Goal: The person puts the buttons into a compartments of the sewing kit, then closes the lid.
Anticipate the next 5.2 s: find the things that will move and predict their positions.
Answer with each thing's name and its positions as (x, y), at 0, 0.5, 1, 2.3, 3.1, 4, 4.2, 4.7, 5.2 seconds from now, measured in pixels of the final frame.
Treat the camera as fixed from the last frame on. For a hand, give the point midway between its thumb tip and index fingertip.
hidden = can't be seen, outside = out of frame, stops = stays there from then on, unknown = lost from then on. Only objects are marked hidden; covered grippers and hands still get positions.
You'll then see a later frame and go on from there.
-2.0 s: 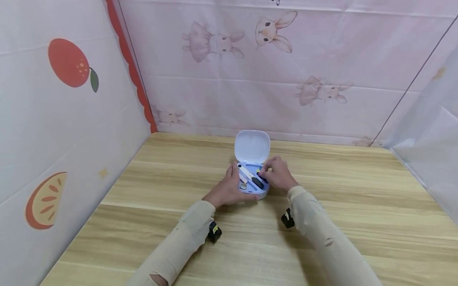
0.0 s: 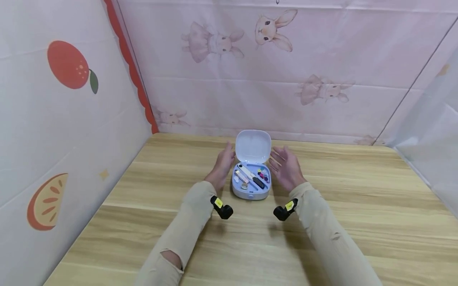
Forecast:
pale blue sewing kit with hinged lid: (252, 168) (252, 168) (252, 170) (253, 175) (253, 179) stops
left hand: (229, 143) (235, 139) (235, 143) (237, 153) (239, 163) (238, 175) (237, 176) (237, 178) (241, 165)
right hand: (276, 147) (272, 146) (271, 146) (266, 153) (263, 163) (260, 173) (259, 175) (259, 177) (261, 167)

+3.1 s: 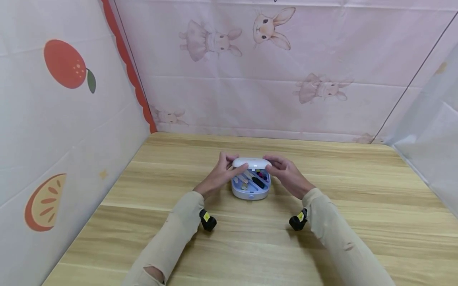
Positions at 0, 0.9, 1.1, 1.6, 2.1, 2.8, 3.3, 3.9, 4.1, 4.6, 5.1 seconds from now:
left hand: (237, 162) (237, 174) (236, 175) (236, 177) (239, 164) (242, 173) (242, 173) (242, 173) (242, 171) (243, 167) (244, 167)
right hand: (261, 162) (259, 172) (258, 174) (257, 176) (259, 166) (254, 175) (254, 175) (254, 175) (254, 173) (251, 171) (251, 171)

